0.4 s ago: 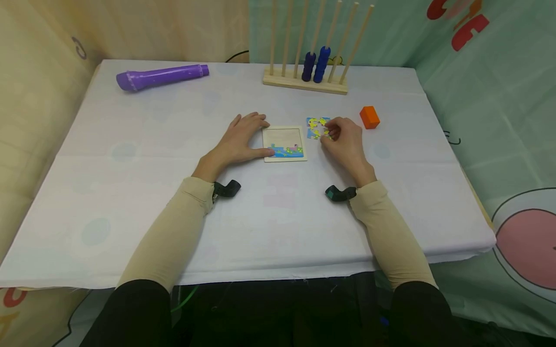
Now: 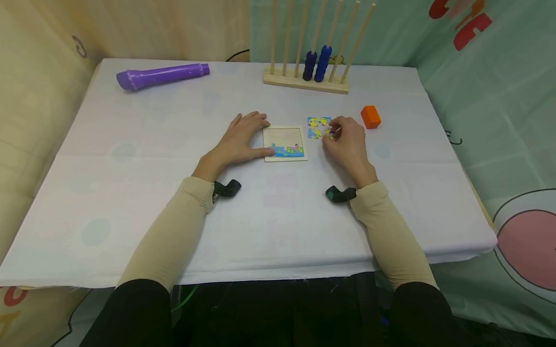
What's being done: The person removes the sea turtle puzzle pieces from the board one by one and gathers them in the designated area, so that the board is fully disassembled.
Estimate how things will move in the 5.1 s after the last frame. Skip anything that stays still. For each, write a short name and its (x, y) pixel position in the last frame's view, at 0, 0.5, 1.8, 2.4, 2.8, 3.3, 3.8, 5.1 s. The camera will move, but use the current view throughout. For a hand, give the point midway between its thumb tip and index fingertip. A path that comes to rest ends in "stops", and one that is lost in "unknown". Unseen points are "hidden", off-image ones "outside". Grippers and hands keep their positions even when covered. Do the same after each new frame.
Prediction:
right hand: (327, 130) (326, 132) (324, 130) (315, 131) (309, 134) (286, 143) (274, 144) (271, 145)

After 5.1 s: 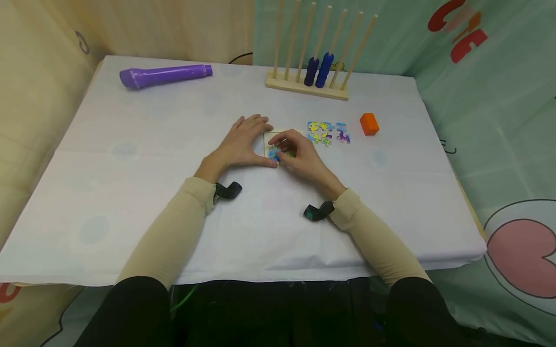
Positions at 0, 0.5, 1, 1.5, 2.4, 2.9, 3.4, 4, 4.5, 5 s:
blue puzzle corner piece: (273, 154) (300, 155) (314, 156) stops
blue puzzle edge piece: (286, 156) (286, 156) (286, 156) (286, 156) (286, 156) (285, 155) (286, 153) (294, 149) (331, 148) (331, 152)
right hand: (273, 147) (300, 146) (313, 145) (319, 142) (319, 139) (285, 150) (281, 152) (296, 138) (332, 137) (334, 142)

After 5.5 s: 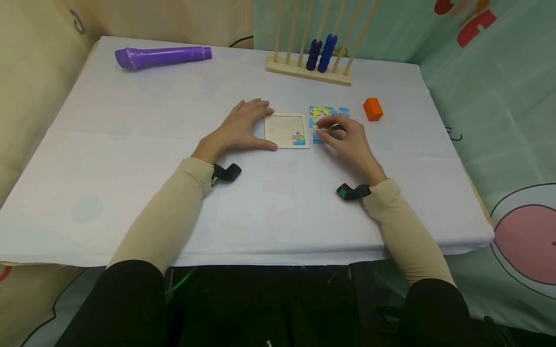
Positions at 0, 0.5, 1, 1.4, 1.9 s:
blue puzzle corner piece with pink fish: (299, 139) (300, 139) (300, 138) (305, 133) (343, 125)
right hand: (317, 128) (293, 135) (292, 135) (297, 130) (334, 124)

